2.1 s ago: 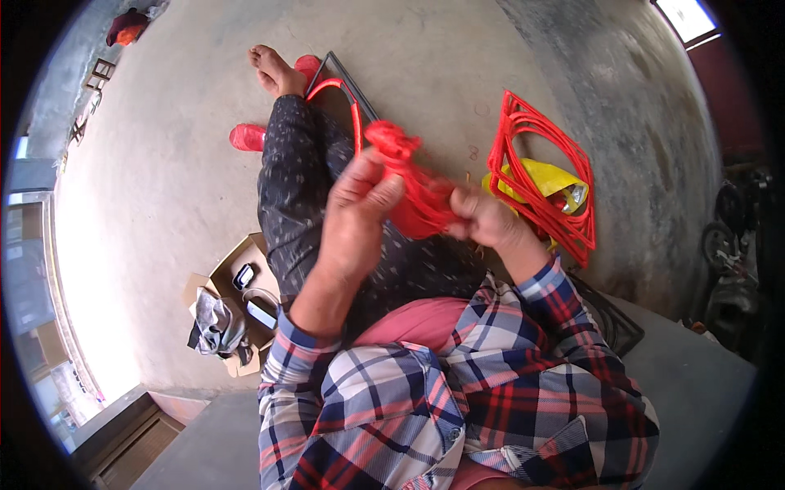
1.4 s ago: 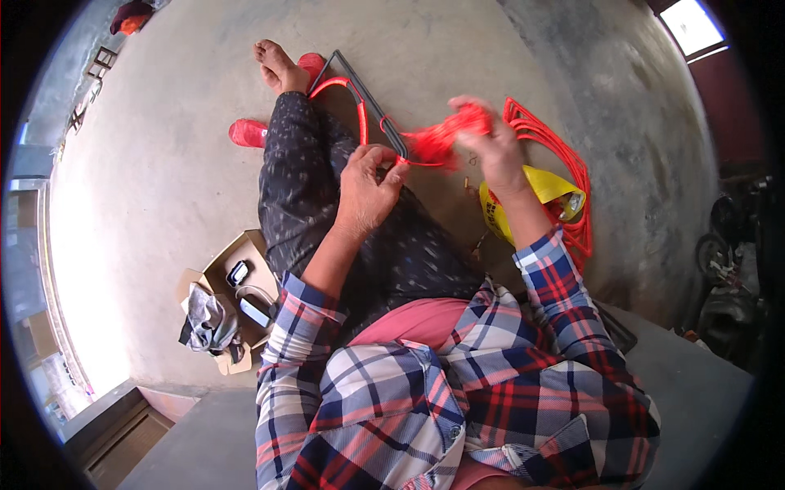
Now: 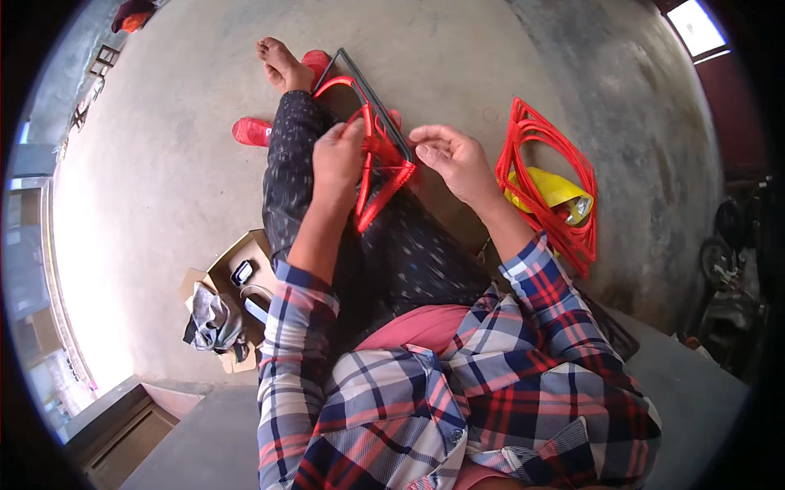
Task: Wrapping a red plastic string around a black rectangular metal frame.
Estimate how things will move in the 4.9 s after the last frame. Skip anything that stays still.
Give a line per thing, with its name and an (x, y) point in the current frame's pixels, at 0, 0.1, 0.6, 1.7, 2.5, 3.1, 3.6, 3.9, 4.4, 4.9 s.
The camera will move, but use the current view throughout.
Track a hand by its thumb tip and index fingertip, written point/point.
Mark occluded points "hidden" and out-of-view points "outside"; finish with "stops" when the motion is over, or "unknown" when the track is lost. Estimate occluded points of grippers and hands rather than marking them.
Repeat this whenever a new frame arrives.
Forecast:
red plastic string bundle: (383, 152) (388, 148) (553, 197) (375, 154) (538, 258) (511, 249) (382, 164) (427, 138) (534, 237) (471, 232)
left hand: (369, 118)/(380, 136) (367, 117)/(383, 127) (364, 128)/(388, 150) (379, 162)/(385, 144) (415, 191)/(411, 187) (389, 153)/(397, 155) (365, 136)/(375, 145) (382, 136)/(392, 154) (370, 147)/(399, 168) (469, 241)/(460, 207)
right hand: (414, 164)/(410, 141) (404, 157)/(402, 133) (556, 164)/(546, 171) (411, 161)/(405, 138) (587, 237)/(538, 231) (515, 255)/(514, 237) (412, 170)/(410, 153) (450, 122)/(444, 108) (564, 206)/(540, 210) (488, 205)/(462, 207)

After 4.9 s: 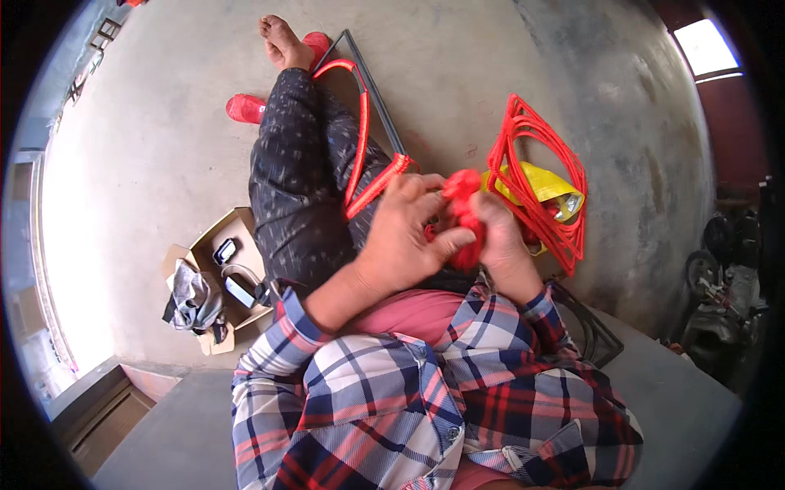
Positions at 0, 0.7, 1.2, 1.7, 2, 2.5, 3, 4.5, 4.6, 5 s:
red plastic string bundle: (462, 218) (394, 143) (599, 194) (475, 203) (471, 223) (401, 175) (549, 112) (421, 139) (443, 130) (470, 113)
left hand: (459, 227)/(452, 192) (383, 153)/(383, 141) (398, 165)/(367, 128) (409, 192)/(363, 135) (421, 195)/(379, 126) (376, 146)/(377, 162) (375, 137)/(382, 161) (378, 162)/(368, 149) (392, 174)/(379, 160) (415, 179)/(404, 183)
right hand: (482, 193)/(455, 193) (399, 157)/(399, 135) (622, 173)/(612, 156) (462, 182)/(458, 190) (456, 226)/(453, 225) (400, 176)/(392, 158) (591, 105)/(566, 91) (428, 148)/(429, 135) (456, 131)/(456, 123) (505, 92)/(489, 87)

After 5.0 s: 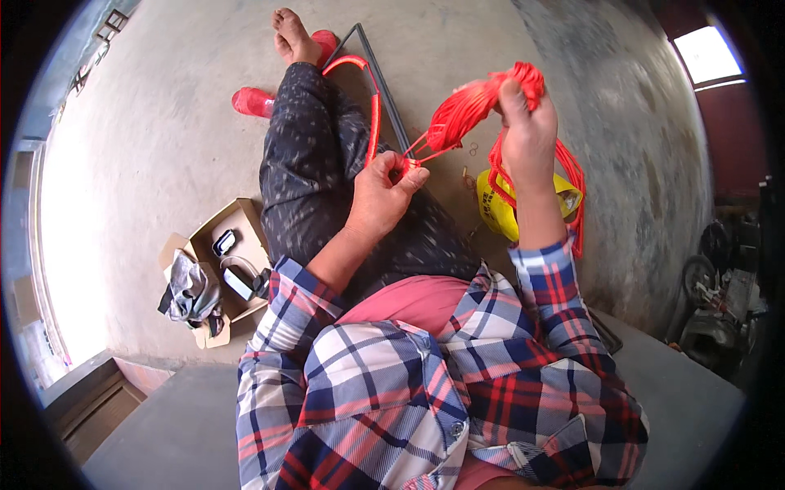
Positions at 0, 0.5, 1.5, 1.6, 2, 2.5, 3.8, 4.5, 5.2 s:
red plastic string bundle: (478, 104) (612, 228) (384, 151) (410, 140) (577, 155) (534, 180) (487, 120) (623, 232) (397, 154)
left hand: (421, 172)/(410, 175) (422, 175)/(410, 176) (371, 120)/(381, 129) (384, 129)/(395, 136) (382, 122)/(394, 152) (432, 178)/(419, 153) (403, 157)/(379, 122) (422, 170)/(429, 131) (394, 133)/(397, 151)
right hand: (511, 85)/(496, 82) (681, 131)/(659, 144) (407, 153)/(404, 130) (413, 146)/(414, 121) (604, 116)/(576, 102) (564, 158)/(532, 148) (538, 102)/(496, 111) (680, 237)/(673, 190) (401, 152)/(401, 134)

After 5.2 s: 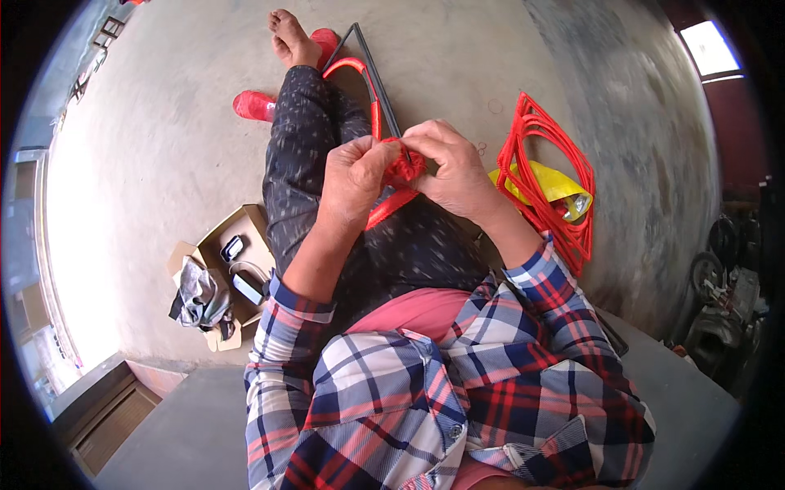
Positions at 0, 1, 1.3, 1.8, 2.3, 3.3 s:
red plastic string bundle: (400, 163) (653, 202) (465, 216) (407, 153) (607, 188) (498, 238)
left hand: (396, 142)/(399, 161) (394, 150)/(399, 155) (469, 222)/(464, 185) (390, 160)/(396, 141) (407, 170)/(389, 138) (417, 194)/(402, 129)
right hand: (404, 161)/(403, 141) (687, 190)/(677, 178) (483, 194)/(438, 185) (414, 157)/(409, 145) (632, 161)/(624, 146) (491, 252)/(474, 228)

